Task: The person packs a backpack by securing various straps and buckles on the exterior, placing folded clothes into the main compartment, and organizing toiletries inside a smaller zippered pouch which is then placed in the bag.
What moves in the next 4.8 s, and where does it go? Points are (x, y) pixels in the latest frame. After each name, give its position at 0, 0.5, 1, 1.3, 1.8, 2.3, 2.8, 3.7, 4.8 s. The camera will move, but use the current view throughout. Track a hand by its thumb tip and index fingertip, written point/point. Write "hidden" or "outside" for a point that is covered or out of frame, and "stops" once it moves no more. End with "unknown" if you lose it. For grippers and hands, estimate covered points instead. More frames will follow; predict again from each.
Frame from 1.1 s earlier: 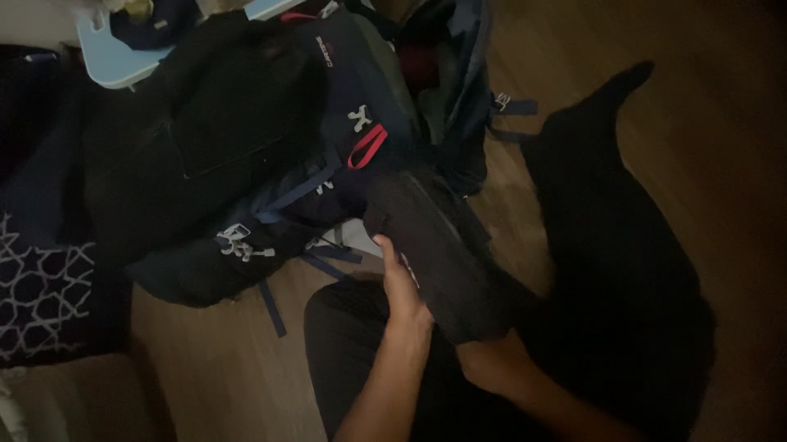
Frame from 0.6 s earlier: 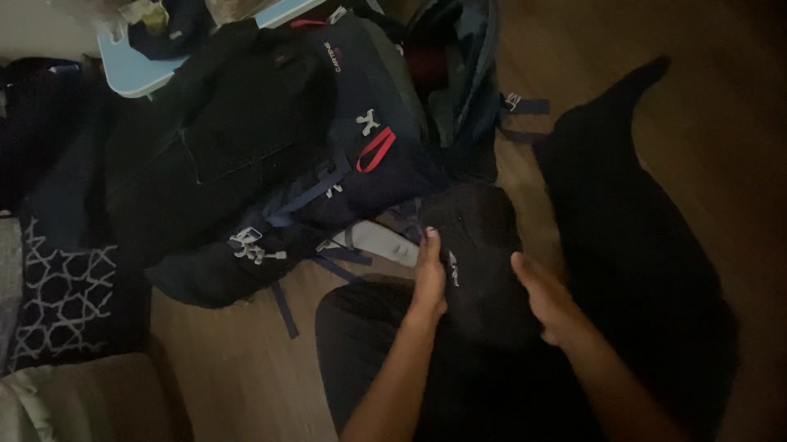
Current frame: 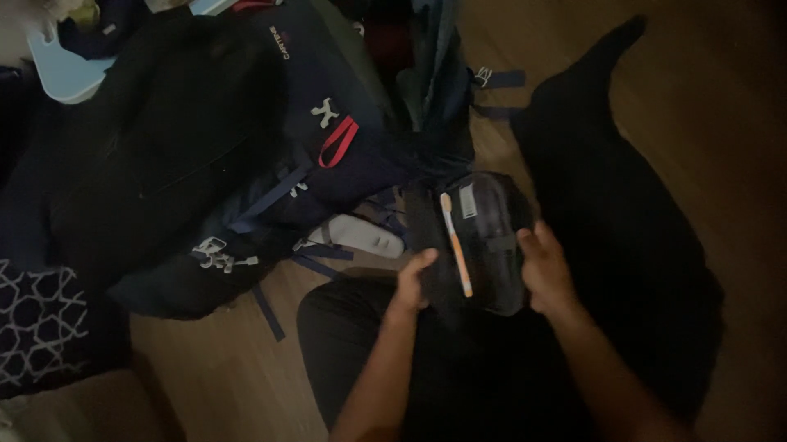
dark zippered toiletry pouch: (473, 249) (479, 248) (489, 234) (512, 223) (523, 221) (504, 221) (503, 218) (515, 242) (509, 247)
orange and red toothbrushes: (456, 246) (456, 246) (456, 246) (456, 246) (456, 246) (456, 246) (456, 246) (502, 264) (511, 249)
left hand: (431, 253)/(448, 250) (377, 246)/(406, 227) (378, 238)/(402, 224) (410, 242)/(428, 223) (421, 250)/(429, 223) (415, 238)/(412, 212) (417, 240)/(412, 212) (498, 249)/(472, 213) (510, 240)/(509, 234)
right hand: (522, 227)/(512, 215) (580, 216)/(560, 211) (604, 208)/(592, 198) (637, 196)/(614, 192) (648, 199)/(627, 187) (617, 204)/(599, 189) (614, 202)/(597, 186) (584, 226)/(569, 219) (569, 223)/(555, 215)

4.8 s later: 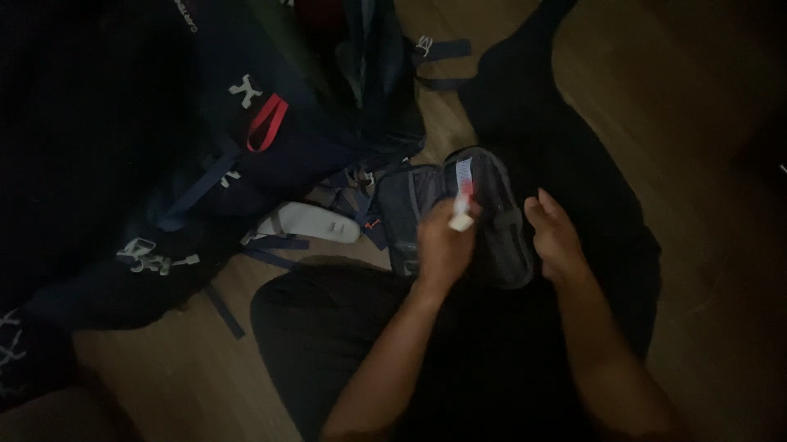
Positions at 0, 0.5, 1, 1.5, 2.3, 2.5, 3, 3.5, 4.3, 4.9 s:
dark zippered toiletry pouch: (473, 223) (474, 227) (474, 230) (483, 236) (458, 217) (453, 215) (448, 227) (448, 225) (444, 223) (436, 223)
orange and red toothbrushes: (461, 214) (452, 175) (466, 177) (481, 193) (473, 274) (462, 248) (452, 215) (446, 210) (448, 221) (439, 225)
small blue plastic container: hidden hidden hidden hidden hidden hidden (470, 200) (470, 200) (479, 209) (521, 187)
left hand: (471, 214)/(469, 208) (470, 180)/(470, 157) (485, 182)/(482, 168) (490, 197)/(492, 184) (490, 283)/(484, 278) (475, 248)/(467, 243) (461, 224)/(448, 211) (445, 212)/(439, 219) (459, 221)/(454, 218) (451, 218)/(447, 214)
right hand: (528, 196)/(516, 190) (526, 198)/(513, 204) (495, 181)/(513, 168) (503, 174)/(507, 163) (495, 163)/(522, 137) (500, 207)/(523, 150) (498, 221)/(497, 176) (518, 209)/(516, 180) (492, 216)/(502, 205) (545, 194)/(537, 200)

